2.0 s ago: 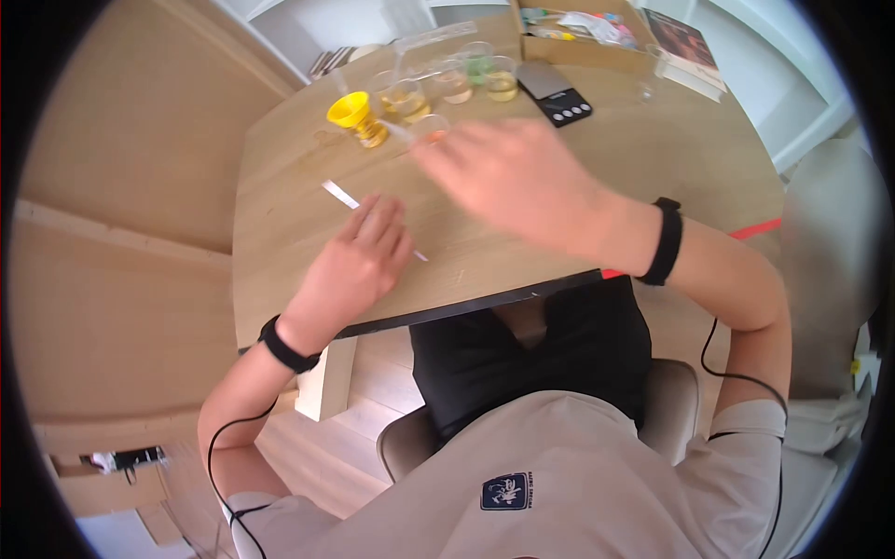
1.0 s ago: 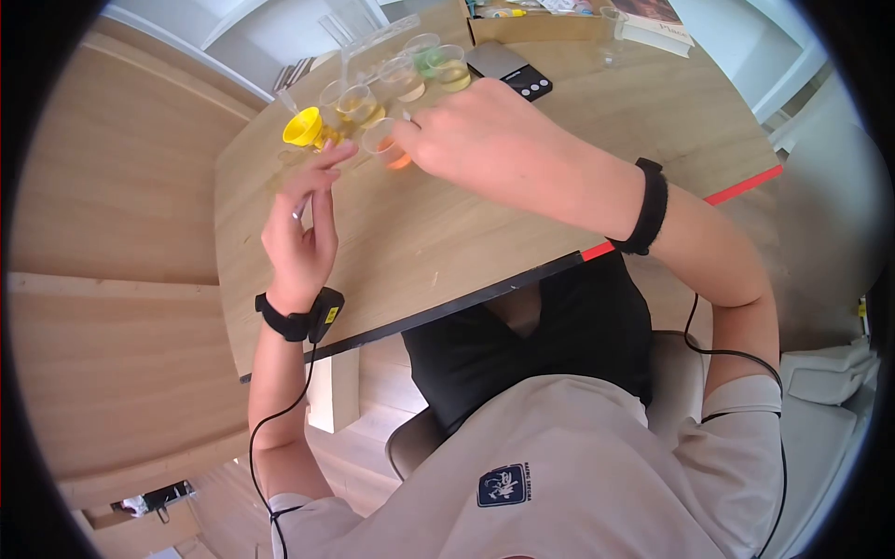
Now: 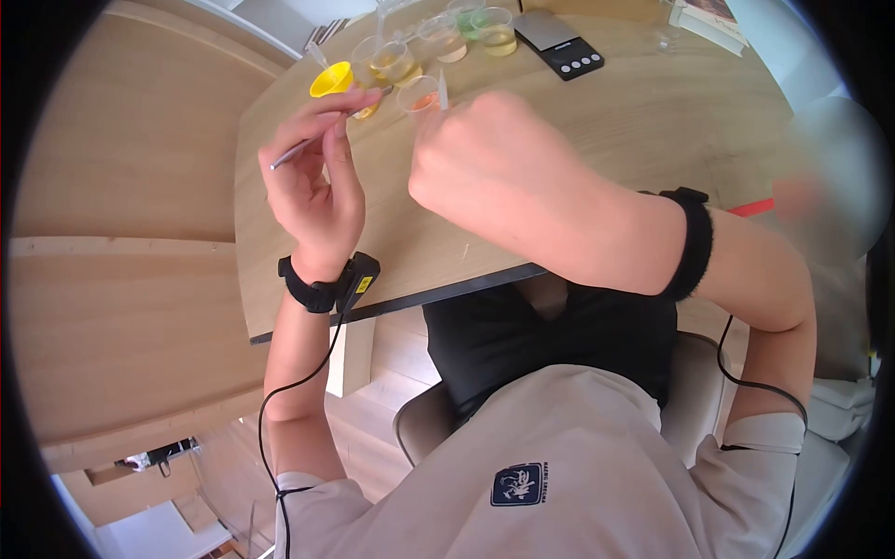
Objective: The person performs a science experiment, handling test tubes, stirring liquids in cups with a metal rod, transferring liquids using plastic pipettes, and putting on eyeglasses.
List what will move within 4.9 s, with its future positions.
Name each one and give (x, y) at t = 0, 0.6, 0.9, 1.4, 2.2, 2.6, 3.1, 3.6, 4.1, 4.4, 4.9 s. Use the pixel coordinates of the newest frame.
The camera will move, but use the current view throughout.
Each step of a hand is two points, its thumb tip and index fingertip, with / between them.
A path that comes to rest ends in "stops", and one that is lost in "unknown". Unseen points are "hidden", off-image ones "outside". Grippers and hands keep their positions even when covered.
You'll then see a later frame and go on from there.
thin lilac makeup brush: (329, 126) (331, 132) (316, 135) (310, 140) (321, 98) (323, 101) (321, 100) (308, 115) (322, 107) (307, 137) (275, 200)
clear plastic pipette: (443, 94) (441, 97) (436, 87) (429, 78) (434, 73) (439, 84) (433, 91) (475, 77) (547, 93) (643, 131) (688, 126)
left hand: (341, 125)/(330, 114) (341, 132)/(331, 121) (330, 128)/(316, 120) (320, 131)/(307, 126) (315, 92)/(310, 84) (315, 87)/(308, 91) (318, 90)/(311, 75) (305, 108)/(302, 90) (275, 120)/(287, 107) (265, 157)/(275, 138) (235, 237)/(239, 200)
right hand: (494, 180)/(490, 177) (469, 163)/(469, 157) (437, 96)/(462, 87) (423, 76)/(481, 92) (438, 58)/(458, 75) (448, 81)/(447, 77) (446, 84)/(445, 81) (500, 66)/(492, 64) (610, 92)/(588, 81) (694, 154)/(670, 134) (723, 158)/(705, 135)

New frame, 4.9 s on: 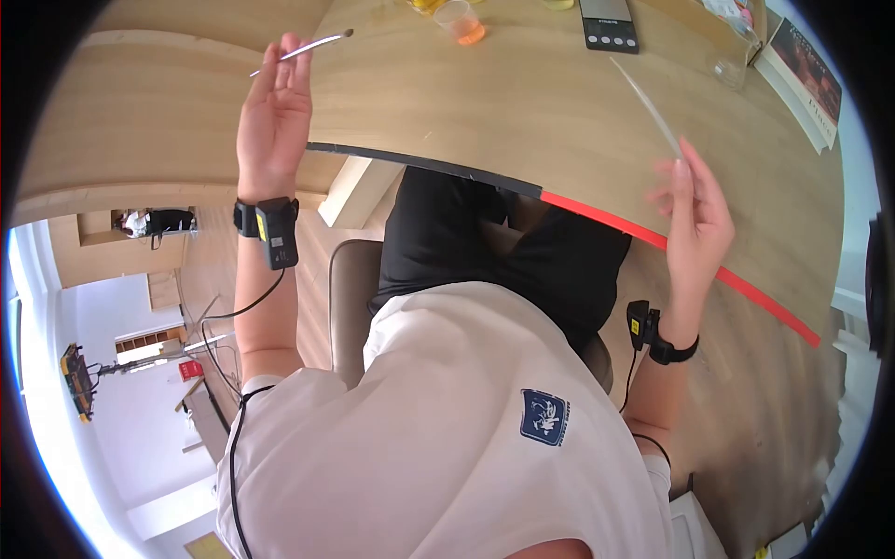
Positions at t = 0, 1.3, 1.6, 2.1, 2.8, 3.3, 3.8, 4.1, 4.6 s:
thin lilac makeup brush: (301, 50) (396, 42) (398, 44) (378, 33) (364, 27) (363, 29) (354, 41) (358, 46) (362, 48)
clear plastic pipette: (659, 120) (654, 144) (659, 146) (655, 141) (646, 135) (651, 127) (536, 49) (479, 43) (484, 49)
left hand: (269, 63)/(282, 45) (352, 47)/(368, 26) (353, 47)/(372, 23) (338, 34)/(355, 16) (330, 28)/(342, 19) (334, 28)/(343, 20) (340, 40)/(344, 32) (345, 45)/(350, 38) (344, 46)/(350, 40)
right hand: (681, 168)/(680, 142) (676, 179)/(669, 158) (678, 177)/(671, 156) (676, 176)/(671, 155) (671, 171)/(663, 152) (672, 160)/(668, 145) (544, 55)/(552, 46) (493, 46)/(495, 35) (498, 59)/(495, 44)

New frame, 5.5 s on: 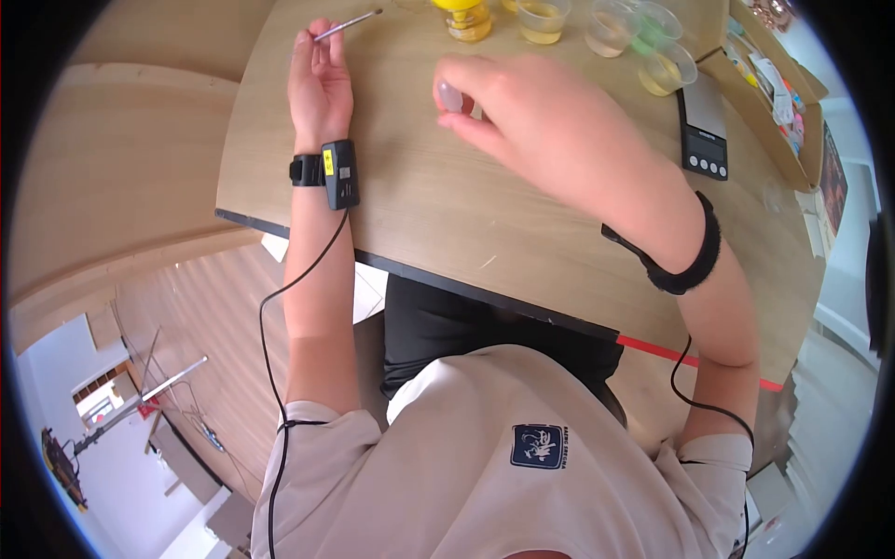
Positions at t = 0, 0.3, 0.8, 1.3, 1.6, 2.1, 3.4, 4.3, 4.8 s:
thin lilac makeup brush: (340, 27) (347, 25) (340, 28) (340, 29) (342, 28) (347, 27) (402, 21) (377, 40) (375, 37)
clear plastic pipette: (453, 101) (472, 109) (530, 139) (605, 162) (664, 191) (652, 184) (719, 81) (695, 136) (639, 124)
left hand: (299, 39)/(312, 28) (301, 38)/(312, 29) (303, 37)/(317, 27) (304, 36)/(317, 26) (306, 35)/(318, 27) (308, 37)/(318, 27) (353, 2)/outside (327, 23)/outside (326, 23)/outside
right hand: (459, 116)/(472, 102) (481, 122)/(492, 105) (540, 144)/(550, 127) (610, 171)/(622, 156) (670, 199)/(681, 188) (655, 195)/(664, 184) (720, 88)/(724, 75) (699, 144)/(715, 135) (660, 133)/(668, 136)

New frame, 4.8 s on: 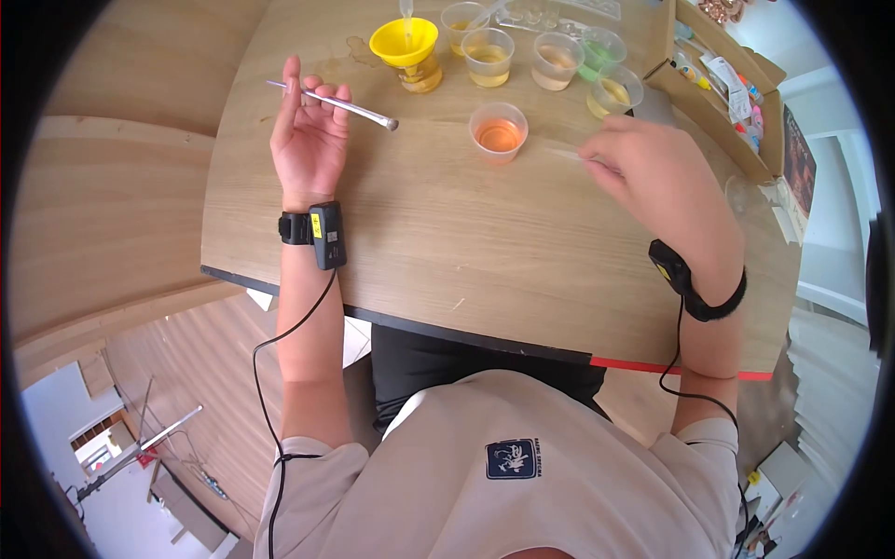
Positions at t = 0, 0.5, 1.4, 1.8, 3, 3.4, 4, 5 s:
clear plastic pipette: (585, 158) (604, 167) (610, 194) (605, 172) (657, 170) (659, 192) (659, 165) (633, 182)
right hand: (605, 164)/(614, 165) (609, 170)/(616, 173) (619, 195)/(632, 199) (611, 173)/(619, 176) (664, 176)/(669, 175) (670, 191)/(677, 193) (657, 175)/(662, 172) (650, 176)/(659, 181)

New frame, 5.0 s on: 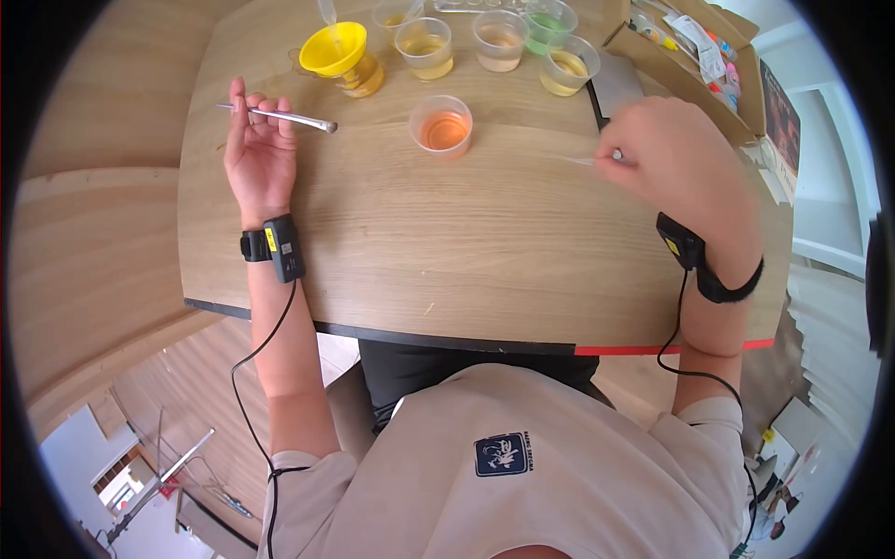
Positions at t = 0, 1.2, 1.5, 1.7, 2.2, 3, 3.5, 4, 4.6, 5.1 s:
clear plastic pipette: (596, 161) (607, 164) (604, 183) (612, 156) (598, 150) (618, 146) (579, 124) (617, 150) (599, 128) (615, 148)
right hand: (614, 152)/(626, 156) (618, 156)/(626, 153) (618, 168)/(633, 173) (627, 158)/(639, 159) (615, 142)/(633, 146) (637, 141)/(649, 145) (594, 125)/(607, 121) (630, 146)/(645, 147) (625, 136)/(640, 142) (632, 141)/(645, 145)

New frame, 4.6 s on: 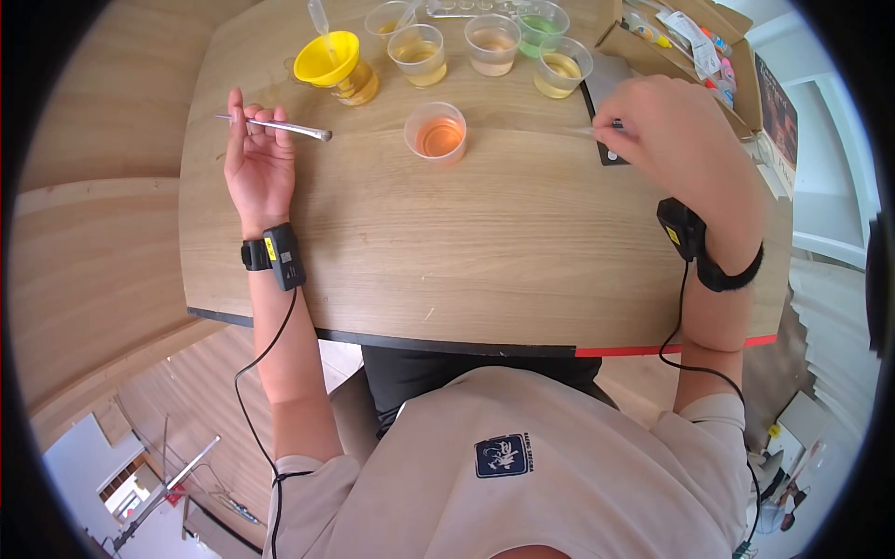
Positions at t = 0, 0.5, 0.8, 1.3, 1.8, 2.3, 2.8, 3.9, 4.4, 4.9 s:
clear plastic pipette: (593, 130) (610, 149) (576, 126) (568, 141) (610, 147) (585, 139) (609, 144) (612, 141) (598, 133) (616, 143)
right hand: (619, 137)/(634, 142) (626, 142)/(640, 145) (589, 131)/(594, 120) (590, 141)/(594, 140) (624, 145)/(631, 143) (603, 136)/(611, 139) (628, 136)/(640, 139) (627, 139)/(638, 142) (621, 133)/(627, 130) (633, 135)/(641, 135)

